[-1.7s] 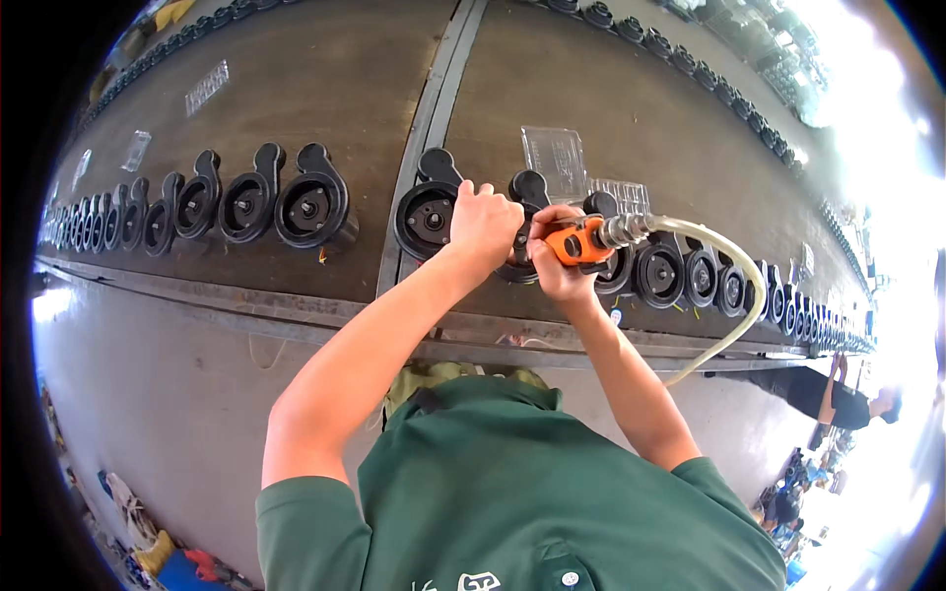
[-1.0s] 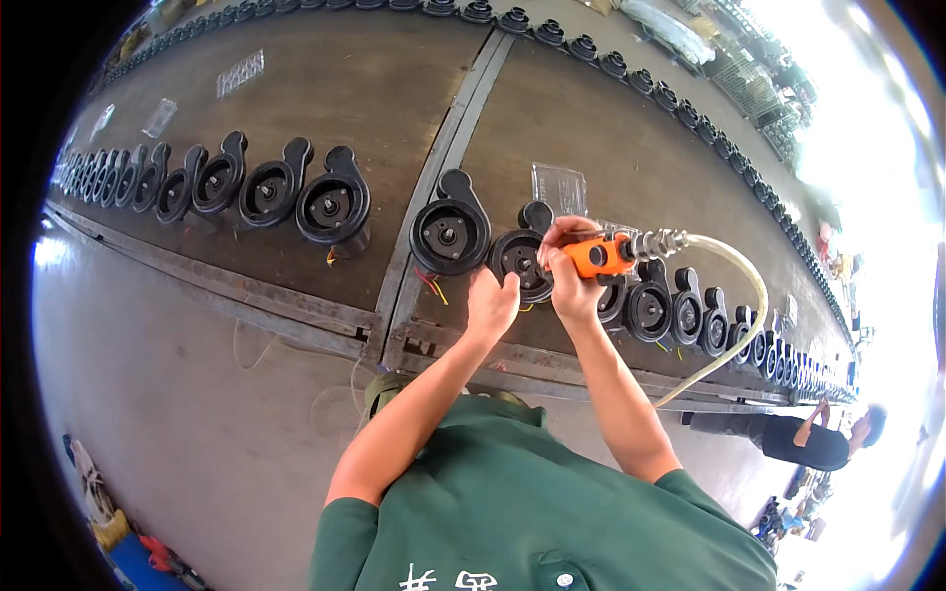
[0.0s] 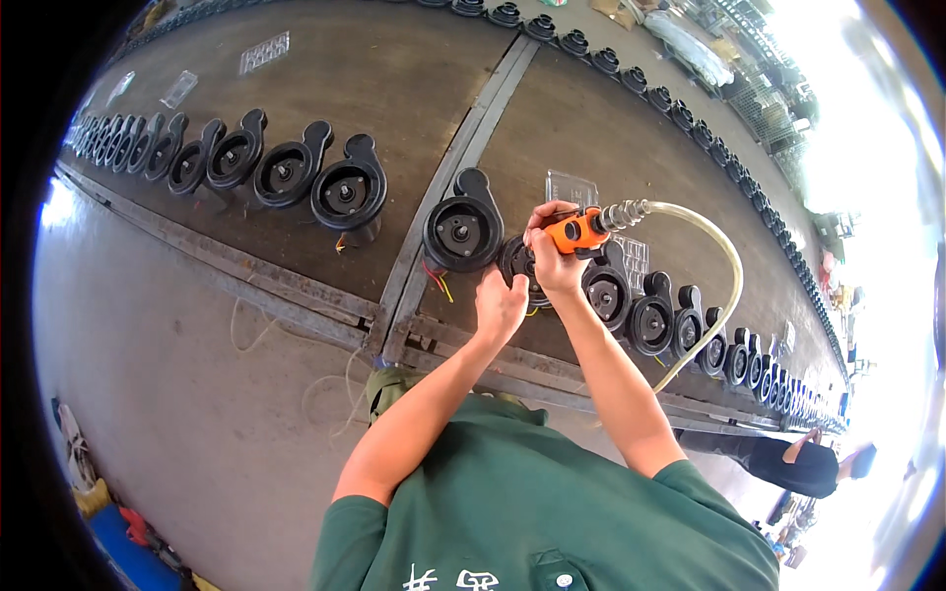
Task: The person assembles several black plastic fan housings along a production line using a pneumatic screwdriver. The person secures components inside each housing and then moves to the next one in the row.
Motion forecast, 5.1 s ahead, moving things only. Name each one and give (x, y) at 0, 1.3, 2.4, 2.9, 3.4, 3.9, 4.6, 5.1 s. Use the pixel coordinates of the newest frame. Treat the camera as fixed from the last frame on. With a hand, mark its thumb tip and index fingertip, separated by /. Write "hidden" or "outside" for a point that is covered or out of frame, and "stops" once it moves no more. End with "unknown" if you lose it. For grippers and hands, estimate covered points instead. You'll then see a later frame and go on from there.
orange pneumatic screwdriver with air hose: (578, 232) (632, 232) (613, 228) (618, 265) (629, 277) (615, 291) (620, 285) (595, 295)
left hand: (519, 276)/(501, 273) (509, 271)/(494, 252) (517, 272)/(506, 258) (518, 276)/(505, 260) (521, 275)/(515, 262) (523, 278)/(515, 260) (520, 278)/(510, 255) (526, 281)/(517, 262)
right hand: (534, 229)/(541, 215) (593, 223)/(604, 209) (573, 224)/(580, 207) (580, 245)/(593, 231) (589, 268)/(597, 248) (573, 278)/(585, 258) (578, 276)/(589, 258) (555, 279)/(567, 260)

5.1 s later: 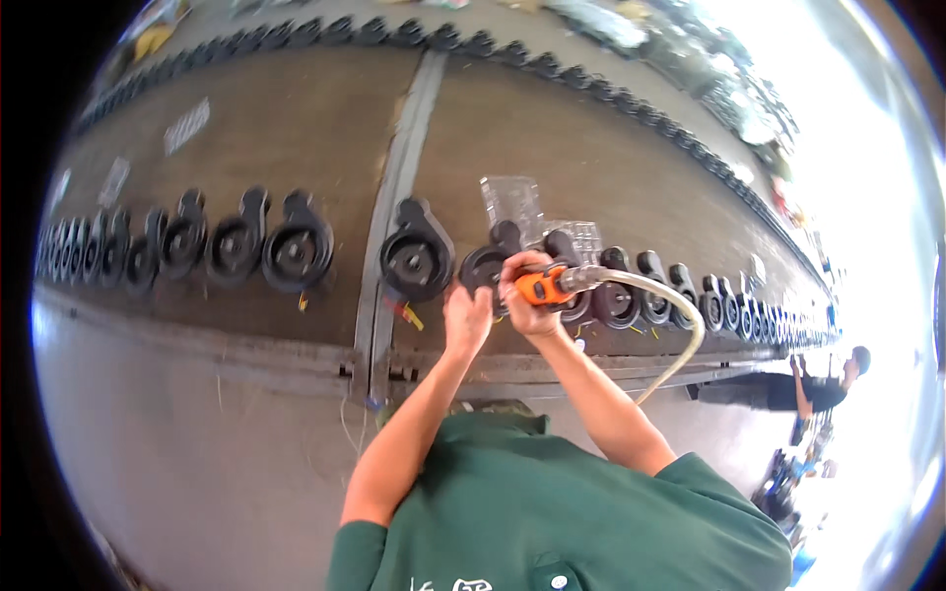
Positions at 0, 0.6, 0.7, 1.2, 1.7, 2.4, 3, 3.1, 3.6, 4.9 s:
orange pneumatic screwdriver with air hose: (542, 287) (495, 279) (497, 262) (656, 274) (657, 293) (617, 260) (615, 260) (620, 251) (612, 242) (600, 228)
left hand: (475, 290)/(461, 274) (443, 282)/(427, 267) (441, 280)/(421, 267) (527, 292)/(530, 273) (528, 300)/(538, 268) (532, 305)/(525, 275) (525, 303)/(515, 284) (526, 303)/(516, 284) stops
right hand: (500, 283)/(506, 262) (480, 291)/(482, 260) (482, 284)/(481, 253) (630, 268)/(634, 251) (630, 281)/(633, 267) (588, 258)/(591, 246) (583, 257)/(588, 244) (587, 248)/(591, 235) (582, 241)/(584, 229) (569, 239)/(570, 227)

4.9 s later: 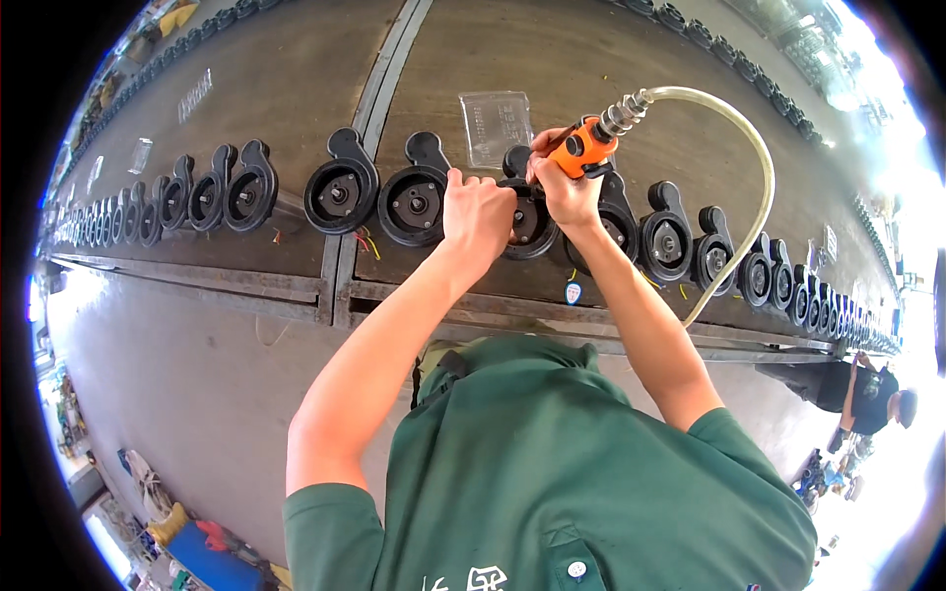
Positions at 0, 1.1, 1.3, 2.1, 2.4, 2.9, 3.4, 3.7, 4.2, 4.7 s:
orange pneumatic screwdriver with air hose: (582, 148) (596, 194) (602, 198) (600, 201) (600, 197) (581, 206) (578, 163) (570, 160) (551, 172) (531, 166)
right hand: (536, 161)/(537, 146) (547, 202)/(546, 181) (546, 204)/(549, 182) (545, 207)/(548, 186) (548, 205)/(550, 185) (529, 216)/(531, 199) (526, 174)/(524, 149) (521, 171)/(520, 148) (500, 184)/(500, 164) (487, 186)/(490, 171)

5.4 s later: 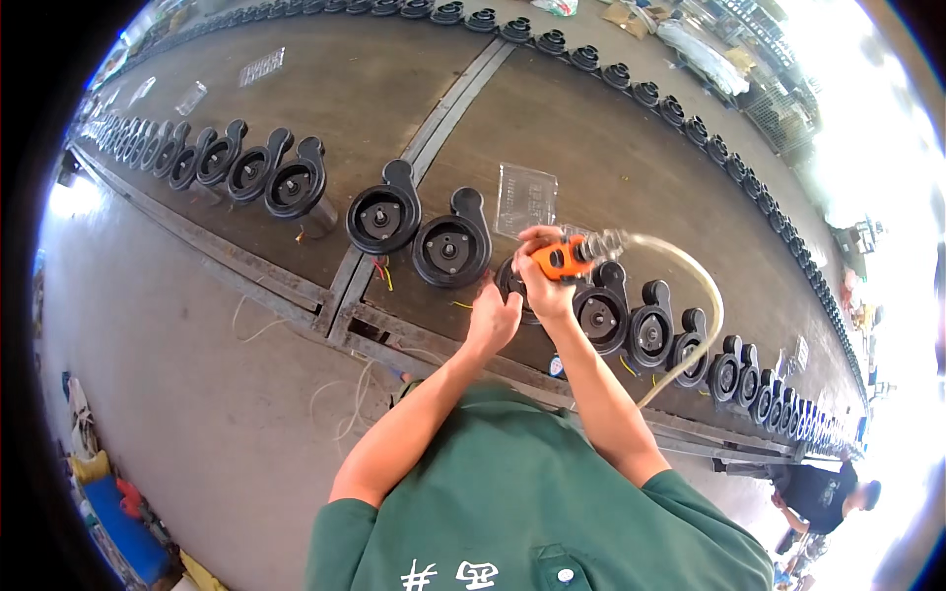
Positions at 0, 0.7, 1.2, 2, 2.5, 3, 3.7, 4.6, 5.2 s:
orange pneumatic screwdriver with air hose: (562, 259) (630, 252) (617, 255) (590, 256) (606, 241) (609, 277) (588, 297) (701, 361) (683, 337)
left hand: (514, 292)/(489, 270) (511, 297)/(494, 270) (510, 296)/(489, 268) (511, 293)/(491, 268) (511, 291)/(488, 263) (509, 288)/(488, 261) (513, 295)/(492, 269) (571, 324)/(597, 303) (575, 332)/(584, 300)
right hand: (520, 256)/(523, 241) (588, 244)/(593, 228) (574, 249)/(579, 234) (552, 263)/(549, 246) (564, 244)/(566, 220) (565, 277)/(567, 258) (543, 302)/(545, 282) (674, 337)/(682, 322) (654, 318)/(663, 304)

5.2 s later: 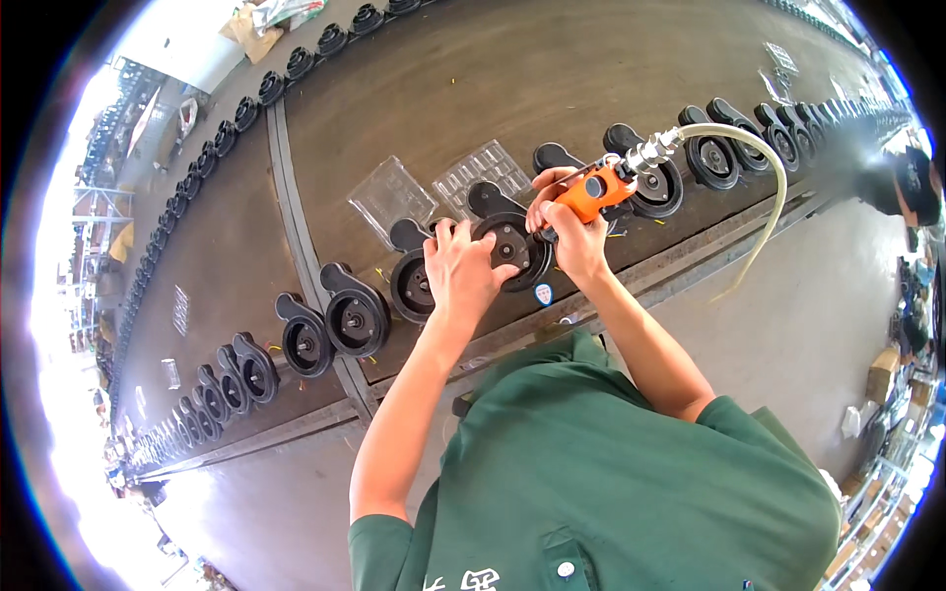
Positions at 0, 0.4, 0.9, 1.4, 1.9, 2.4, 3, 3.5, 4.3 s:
orange pneumatic screwdriver with air hose: (596, 191) (585, 198) (568, 170) (572, 163) (556, 172) (522, 176) (509, 169) (513, 174) (529, 163)
right hand: (544, 207)/(540, 184) (536, 214)/(530, 193) (524, 187)/(517, 167) (528, 180)/(521, 161) (510, 193)/(510, 173) (487, 201)/(486, 192) (480, 201)/(477, 192) (485, 203)/(479, 192) (492, 194)/(485, 180)

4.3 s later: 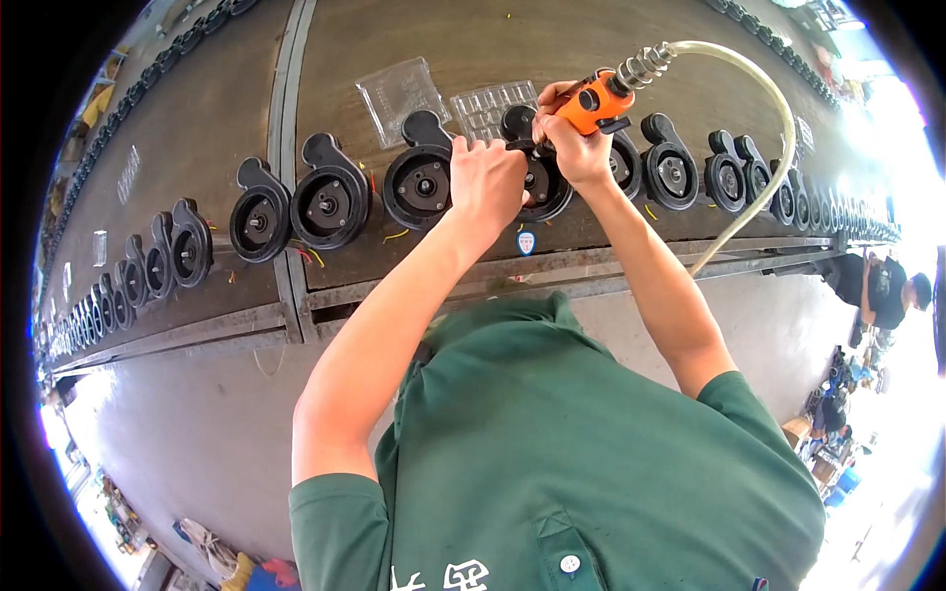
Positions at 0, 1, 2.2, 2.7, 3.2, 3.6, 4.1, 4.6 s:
orange pneumatic screwdriver with air hose: (594, 103) (604, 108) (586, 103) (580, 92) (577, 102) (596, 111) (622, 148) (608, 169)
right hand: (543, 116)/(543, 101) (553, 117)/(552, 98) (538, 119)/(538, 110) (536, 111)/(535, 100) (535, 119)/(533, 107) (547, 120)/(546, 100) (569, 156)/(567, 133) (549, 174)/(555, 156)

